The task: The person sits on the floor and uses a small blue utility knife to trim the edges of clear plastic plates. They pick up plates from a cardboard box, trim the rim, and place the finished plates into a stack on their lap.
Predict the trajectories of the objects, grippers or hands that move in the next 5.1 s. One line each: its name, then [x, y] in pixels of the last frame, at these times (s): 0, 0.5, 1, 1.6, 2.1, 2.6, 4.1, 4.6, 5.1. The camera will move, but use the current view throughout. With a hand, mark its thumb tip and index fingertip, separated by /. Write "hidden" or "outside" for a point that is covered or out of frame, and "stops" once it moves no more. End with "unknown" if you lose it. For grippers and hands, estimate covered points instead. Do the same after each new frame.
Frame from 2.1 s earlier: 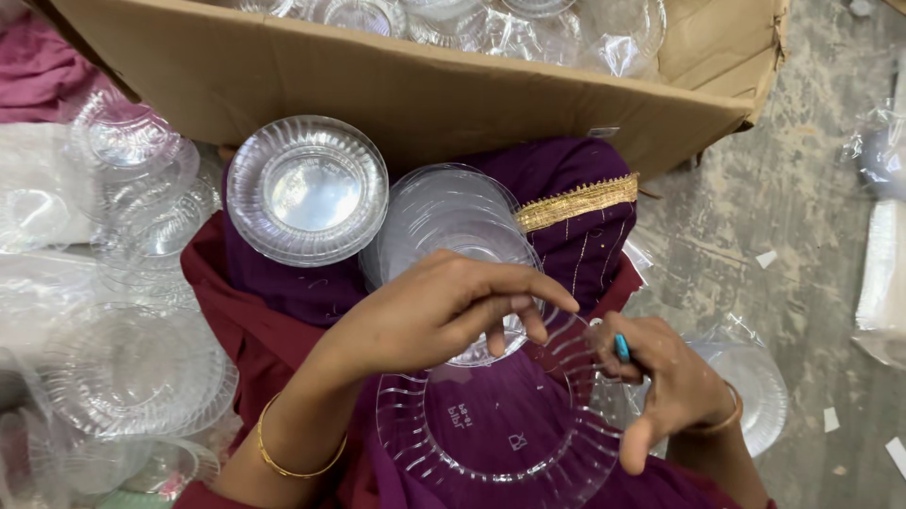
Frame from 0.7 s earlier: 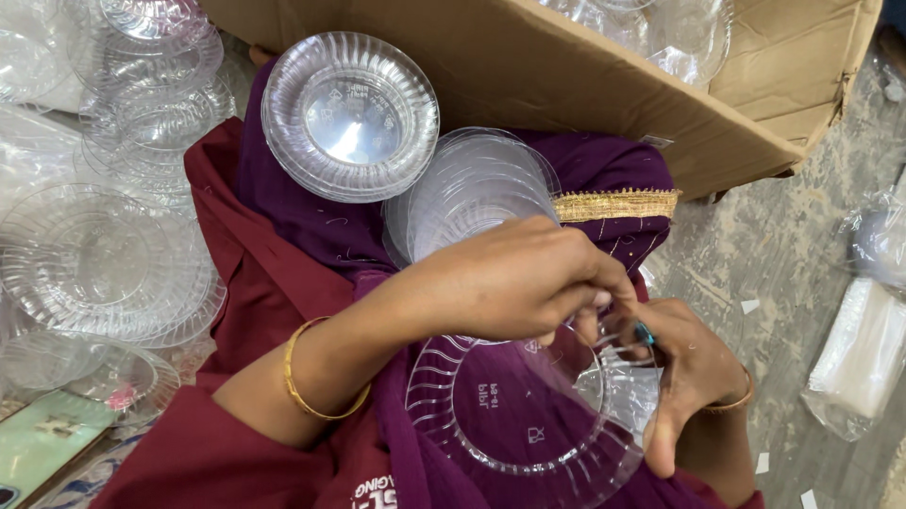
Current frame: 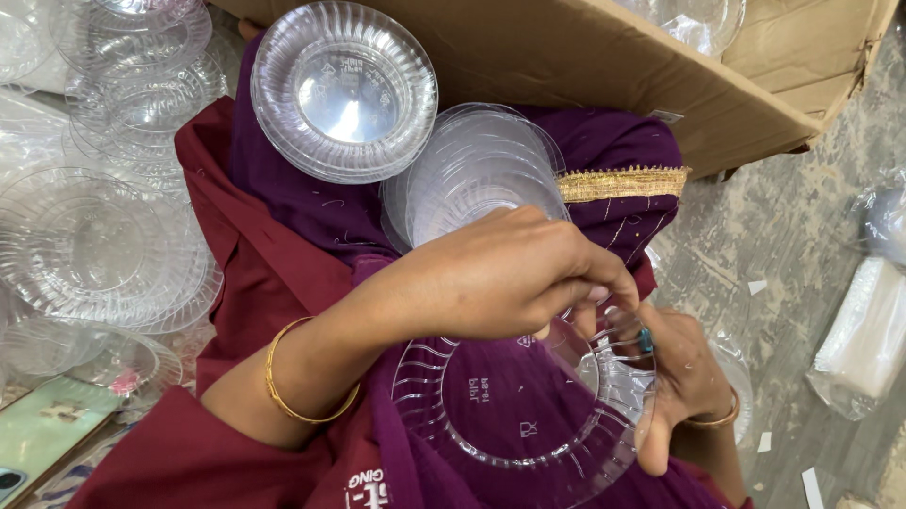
blue utility knife: [644, 339] [626, 363] [639, 339] [609, 280] [668, 292] [710, 300] [595, 294] [624, 274] [685, 298]
clear plastic plate: [521, 399] [500, 395] [528, 278] [492, 258] [492, 258] [492, 258] hidden hidden hidden
clear plastic plate: [344, 92] [344, 92] [344, 92] [341, 95] [473, 87] [652, 200] [501, 267] stops
clear plastic plate: hidden hidden hidden hidden [331, 82] [331, 82] [321, 99] [401, 65] [588, 179]
left hand: [595, 297]/[626, 305] [572, 294]/[605, 292] [531, 167]/[590, 126] [271, 114]/[238, 74] [336, 76]/[333, 45] [518, 214]/[540, 130] [267, 97]/[212, 33] [282, 36]/outside [472, 156]/[493, 97]
right hand: [653, 477]/[633, 302] [625, 445]/[612, 355] [602, 330]/[627, 308] [568, 271]/[583, 253] [669, 251]/[652, 219] [703, 245]/[720, 215] [564, 282]/[581, 253] [586, 255]/[610, 211] [655, 248]/[645, 226]

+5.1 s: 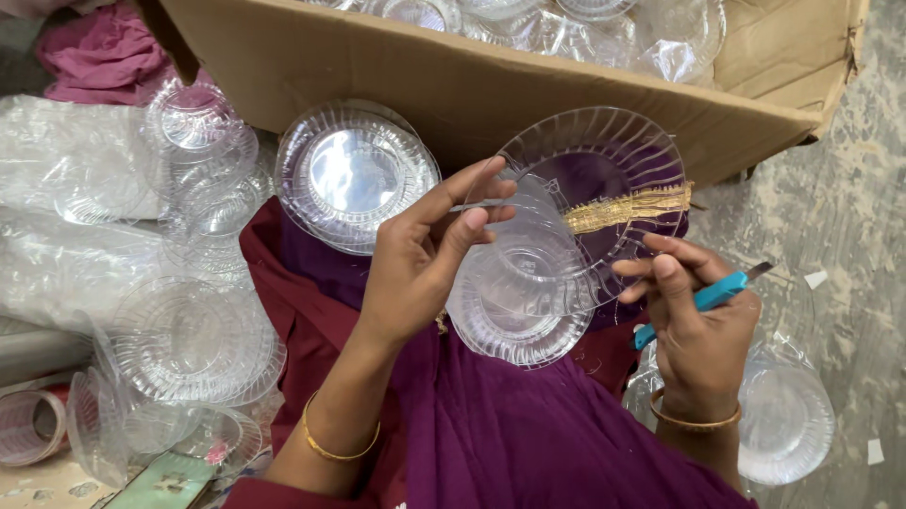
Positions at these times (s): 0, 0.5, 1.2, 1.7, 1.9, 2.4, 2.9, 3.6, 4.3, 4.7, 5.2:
blue utility knife: [704, 300] [715, 304] [674, 295] [682, 300] [687, 305] [680, 305] [652, 296] [681, 298] [712, 313] [663, 319] [615, 308]
clear plastic plate: [583, 212] [597, 214] [519, 299] [519, 299] [519, 299] hidden hidden hidden hidden hidden hidden
clear plastic plate: [357, 175] [357, 175] [300, 167] [536, 173] [585, 215] [552, 280] [522, 312] [522, 312] [522, 312] hidden hidden
clear plastic plate: hidden hidden hidden [332, 177] [332, 177] [332, 177] [319, 180] [582, 181] [626, 233] [523, 311] [507, 312]
left hand: [482, 213]/[492, 163] [477, 220]/[500, 171] [228, 161]/[214, 144] [426, 186]/[428, 159] [465, 211]/[474, 174] [286, 140]/[286, 106] [253, 151]/[243, 148] [463, 188]/[463, 174] [498, 221]/[497, 205] [278, 137]/[256, 113] [254, 157]/[245, 149]
right hand: [665, 259]/[653, 240] [676, 262]/[669, 247] [631, 271]/[627, 258] [642, 266]/[628, 243] [642, 270]/[633, 251] [630, 279]/[622, 264] [612, 283]/[614, 261] [645, 260]/[631, 239] [694, 268]/[665, 265] [630, 300]/[619, 288] [578, 306]/[587, 279]

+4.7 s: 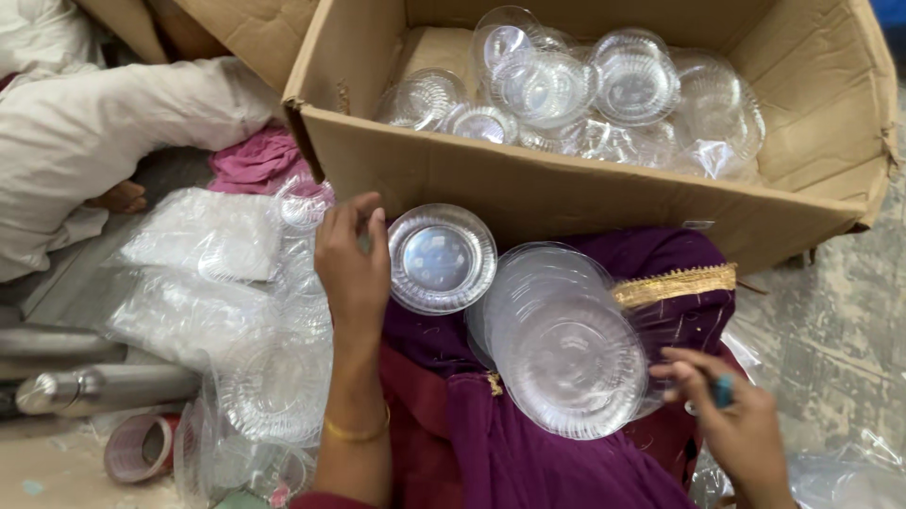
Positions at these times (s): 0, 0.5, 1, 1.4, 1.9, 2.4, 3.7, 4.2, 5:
blue utility knife: [722, 389] [671, 378] [676, 385] [695, 378] [745, 384] [787, 392] [709, 416] [709, 427] [714, 477]
clear plastic plate: [439, 257] [439, 257] [385, 248] [595, 306] [667, 301] [675, 287] [522, 428] [550, 447] [548, 441]
left hand: [382, 212]/[368, 195] [356, 228]/[350, 222] [329, 229]/[328, 222] [517, 271]/[524, 253] [592, 351]/[559, 269] [579, 329]/[569, 269] [558, 324]/[577, 334] [638, 357]/[636, 386] [626, 353]/[626, 378]
right hand: [685, 367]/[674, 356] [632, 373]/[641, 348] [639, 378]/[644, 359] [663, 348]/[646, 329] [720, 335]/[701, 326] [769, 341]/[733, 336] [675, 417]/[648, 393] outside/[702, 441] outside/[698, 464]

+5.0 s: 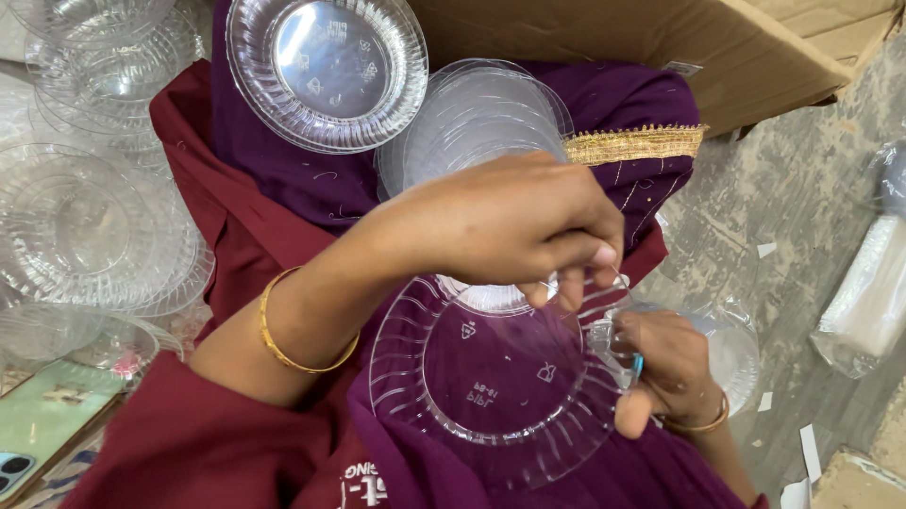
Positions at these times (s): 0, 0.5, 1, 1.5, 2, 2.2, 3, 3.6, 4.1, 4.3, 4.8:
blue utility knife: [637, 366] [734, 306] [671, 261] [661, 257] [635, 247] [668, 248] [626, 230] [685, 260] [679, 271] [684, 274] [639, 250]
clear plastic plate: [503, 370] [646, 220] [494, 232] [494, 232] [494, 232] [494, 232] hidden hidden hidden hidden hidden
clear plastic plate: [327, 57] [327, 57] [242, 39] [294, 60] [526, 193] [575, 181] [502, 231] [494, 235] [494, 235] [494, 235] hidden
clear plastic plate: hidden hidden hidden hidden [431, 66] [431, 66] [339, 3] [620, 166] [628, 179] [631, 183] [504, 230]
clear plastic plate: hidden hidden hidden hidden hidden hidden hidden [309, 53] [309, 53] [301, 60] [324, 1]
left hand: [607, 253]/[594, 280] outside outside outside [412, 75]/[451, 54] [360, 19]/outside outside [498, 209]/[541, 231] [248, 15]/outside [245, 47]/[206, 5] outside
right hand: [623, 435]/[620, 350] [711, 252]/[696, 245] [621, 239]/[630, 224] [612, 225]/[615, 195] [600, 205]/[577, 193] [651, 196]/[616, 186] [582, 208]/[594, 189] [656, 224]/[672, 184] [650, 233]/[722, 166] [654, 237]/[719, 173] [591, 227]/[607, 185]

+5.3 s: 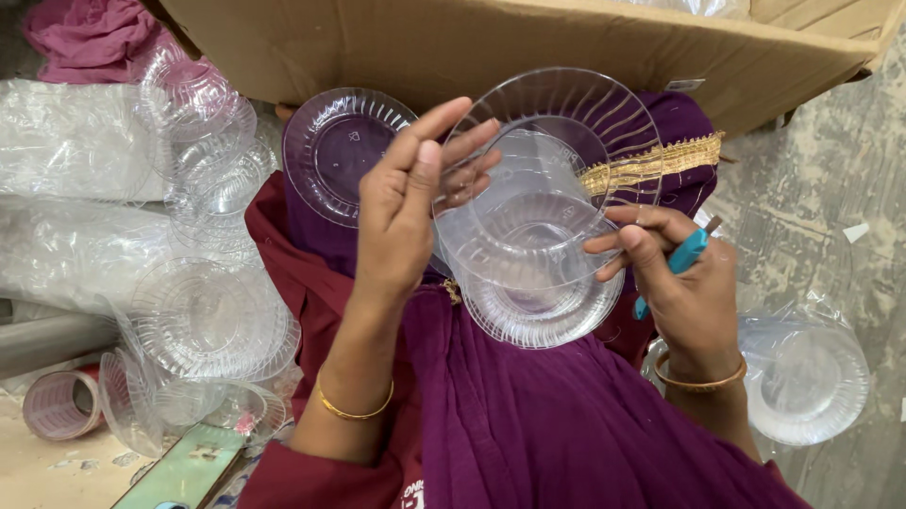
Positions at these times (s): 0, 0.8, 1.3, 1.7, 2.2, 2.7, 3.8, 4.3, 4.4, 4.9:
blue utility knife: [681, 259] [715, 281] [683, 332] [662, 316] [665, 325] [670, 350] [701, 297] [699, 305] [698, 301] [642, 273]
clear plastic plate: [549, 181] [585, 191] [529, 379] [548, 407] [553, 412] [547, 421] [537, 324] [536, 286] stops
clear plastic plate: [351, 156] [351, 156] [351, 156] [351, 156] [351, 156] [351, 156] [351, 156] [351, 156] [351, 156] [327, 183]
left hand: [431, 144]/[462, 103] [305, 119]/[283, 95] [558, 272]/[572, 284] [595, 304]/[588, 325] [602, 316]/[600, 338] [602, 324]/[590, 345] [526, 227]/[548, 213] [428, 237]/[440, 216] [424, 234]/[430, 223] [275, 163]/[244, 146]
right hand: [627, 228]/[612, 215] [658, 245]/[645, 232] [700, 383]/[647, 313] [709, 480]/[649, 333] [721, 490]/[637, 329] outside/[662, 333] [655, 279]/[640, 278] [657, 259]/[653, 262] [658, 259]/[654, 264] [612, 261]/[620, 244]

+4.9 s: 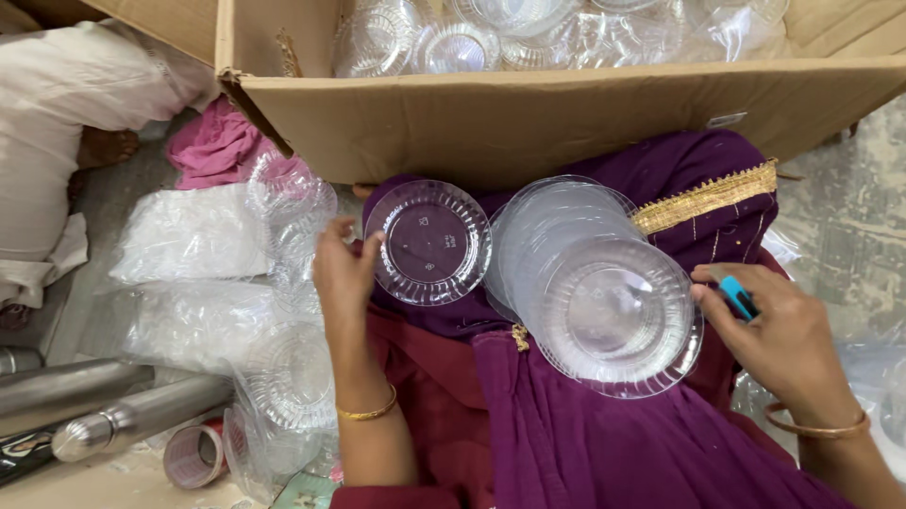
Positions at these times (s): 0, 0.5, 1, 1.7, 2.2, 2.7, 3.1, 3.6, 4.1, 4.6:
blue utility knife: [736, 297] [716, 280] [824, 314] [735, 245] outside outside [519, 30] [521, 59] outside [834, 204]
clear plastic plate: [426, 242] [539, 207] [646, 275] [580, 303] hidden hidden hidden hidden hidden hidden
small stack of clear plastic plates: hidden hidden hidden [522, 120] [522, 120] [522, 120] [532, 114] [535, 131] outside [686, 197]
left hand: [379, 229]/[354, 218] [457, 225]/[453, 216] [481, 218]/[498, 204] [485, 10]/[494, 4] outside [391, 38]/[355, 5] [402, 26]/outside [413, 15]/outside [439, 19]/outside [609, 191]/[597, 144]
right hand: [701, 288]/[706, 270] [662, 268]/[654, 239] [754, 291]/[750, 267] [684, 250]/[685, 231] outside outside [502, 45]/[490, 36] [512, 94]/[504, 87] outside [767, 183]/[771, 157]

